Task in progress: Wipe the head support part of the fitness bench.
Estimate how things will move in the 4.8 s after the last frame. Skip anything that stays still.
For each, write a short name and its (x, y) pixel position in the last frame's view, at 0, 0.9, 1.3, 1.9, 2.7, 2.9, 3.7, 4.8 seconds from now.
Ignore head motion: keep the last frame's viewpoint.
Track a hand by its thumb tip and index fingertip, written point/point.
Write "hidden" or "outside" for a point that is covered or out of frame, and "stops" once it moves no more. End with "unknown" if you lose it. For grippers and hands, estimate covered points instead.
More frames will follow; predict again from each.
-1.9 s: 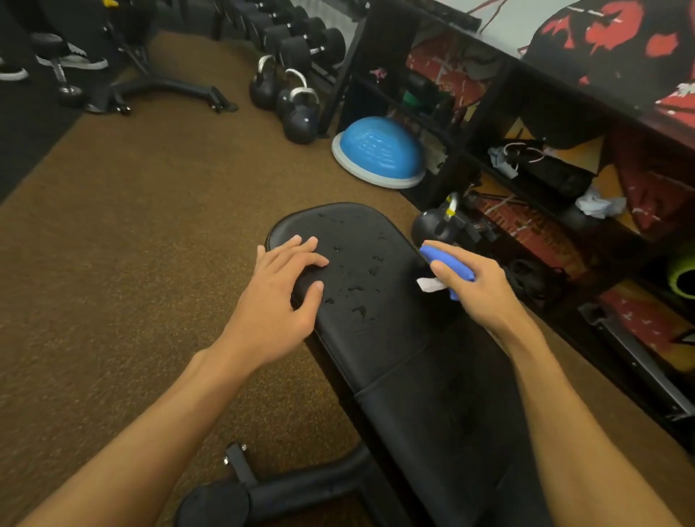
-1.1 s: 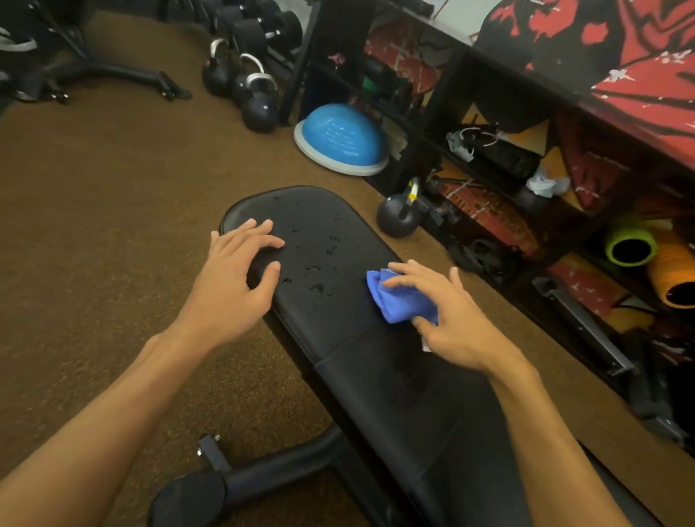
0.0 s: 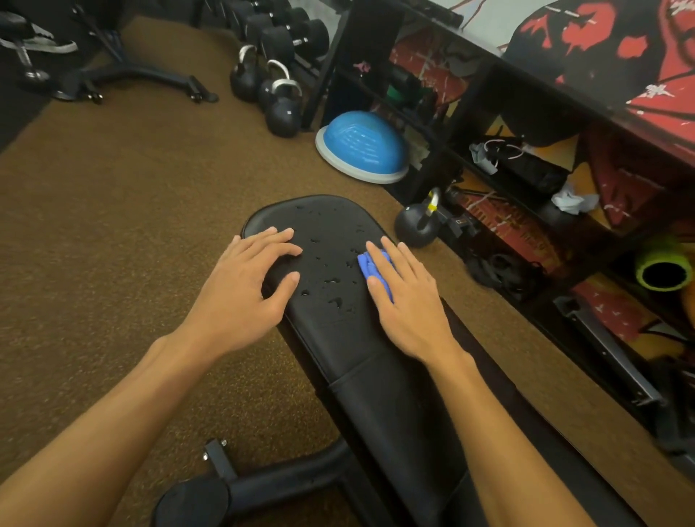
blue cleaning cloth: (374, 271) (390, 266) (382, 257) (339, 260) (323, 275) (370, 277) (369, 291) (342, 258)
left hand: (296, 270)/(301, 249) (281, 259)/(285, 231) (276, 262)/(279, 234) (271, 261)/(277, 231) (264, 264)/(272, 233) (264, 263)/(273, 234) (265, 260)/(272, 229) (261, 263)/(260, 226)
right hand: (375, 275)/(374, 241) (387, 265)/(391, 237) (381, 257)/(382, 229) (336, 267)/(330, 232) (321, 283)/(315, 244) (369, 278)/(367, 244) (363, 295)/(361, 258) (327, 263)/(328, 228)

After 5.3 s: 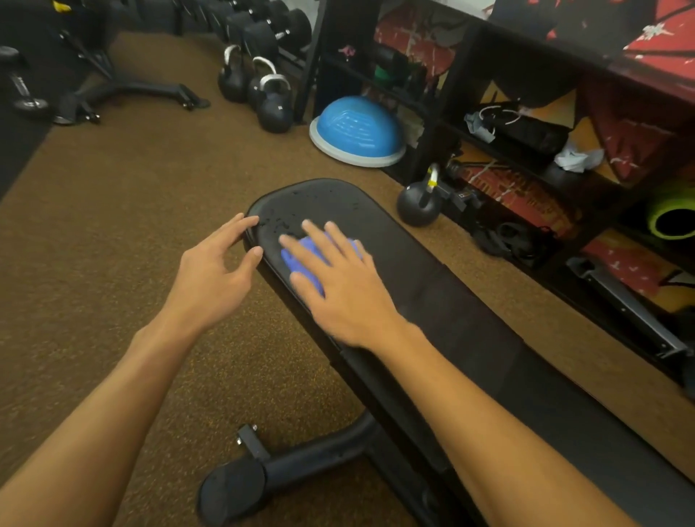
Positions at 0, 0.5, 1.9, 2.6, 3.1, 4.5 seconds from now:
blue cleaning cloth: (307, 261) (289, 269) (308, 205) (327, 185) (384, 209) (320, 190)
left hand: (258, 251)/(257, 216) (247, 245)/(247, 217) (255, 238)/(247, 205) (255, 240)/(246, 205) (256, 235)/(245, 200) (250, 235)/(237, 206)
right hand: (297, 269)/(287, 229) (282, 277)/(267, 239) (305, 209)/(299, 180) (322, 183)/(322, 164) (376, 208)/(375, 199) (315, 190)/(316, 168)

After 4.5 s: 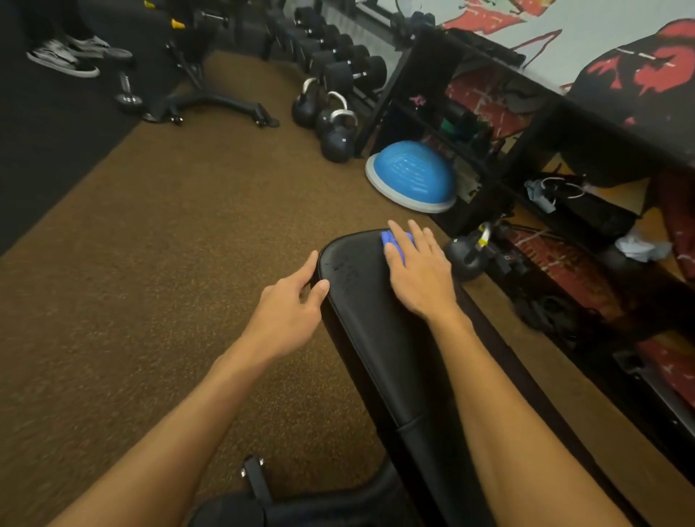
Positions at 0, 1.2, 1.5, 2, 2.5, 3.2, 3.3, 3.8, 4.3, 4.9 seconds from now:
blue cleaning cloth: (394, 242) (335, 289) (326, 248) (415, 261) (358, 333) (373, 372) (373, 372) (357, 330) (326, 250) (349, 235)
left hand: (324, 278)/(315, 245) (298, 288)/(305, 269) (292, 285)/(305, 266) (302, 281)/(316, 263) (303, 282)/(316, 269) (354, 359)/(326, 354) (349, 370)/(343, 366) (352, 330)/(348, 331) (335, 237)/(327, 251) (360, 226)/(357, 243)
right hand: (391, 242)/(394, 219) (327, 297)/(310, 270) (319, 250)/(311, 227) (412, 260)/(416, 237) (359, 339)/(346, 293) (399, 395)/(406, 360) (400, 398)/(402, 360) (456, 319)/(444, 307) (439, 320)/(437, 307) (438, 319)/(438, 306)

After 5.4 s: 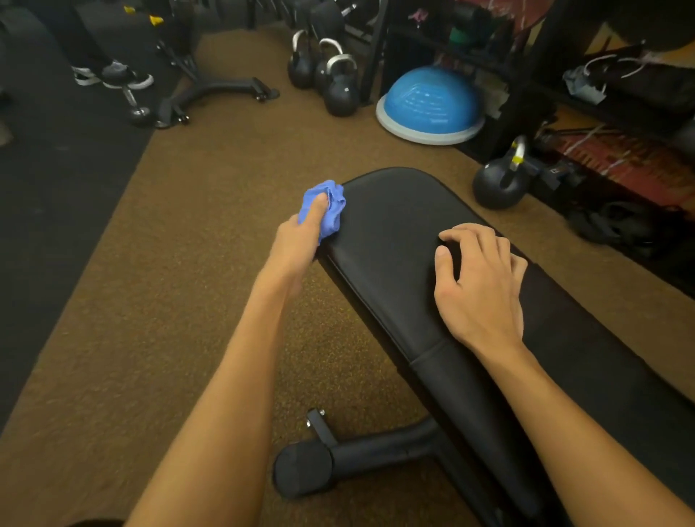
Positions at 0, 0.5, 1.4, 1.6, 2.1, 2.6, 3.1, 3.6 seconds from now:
blue cleaning cloth: (324, 209) (371, 298) (316, 219) (316, 214) (317, 226) (323, 244) (504, 507) hidden
left hand: (329, 196)/(333, 214) (373, 286)/(355, 283) (312, 207)/(322, 228) (316, 201)/(332, 216) (319, 202)/(310, 233) (333, 219)/(321, 242) (446, 512)/(426, 419) unknown
right hand: (445, 249)/(442, 239) (451, 250)/(443, 240) (452, 254)/(445, 241) (454, 259)/(444, 240) (453, 266)/(442, 245) (374, 233)/(349, 250) outside/(556, 495) unknown

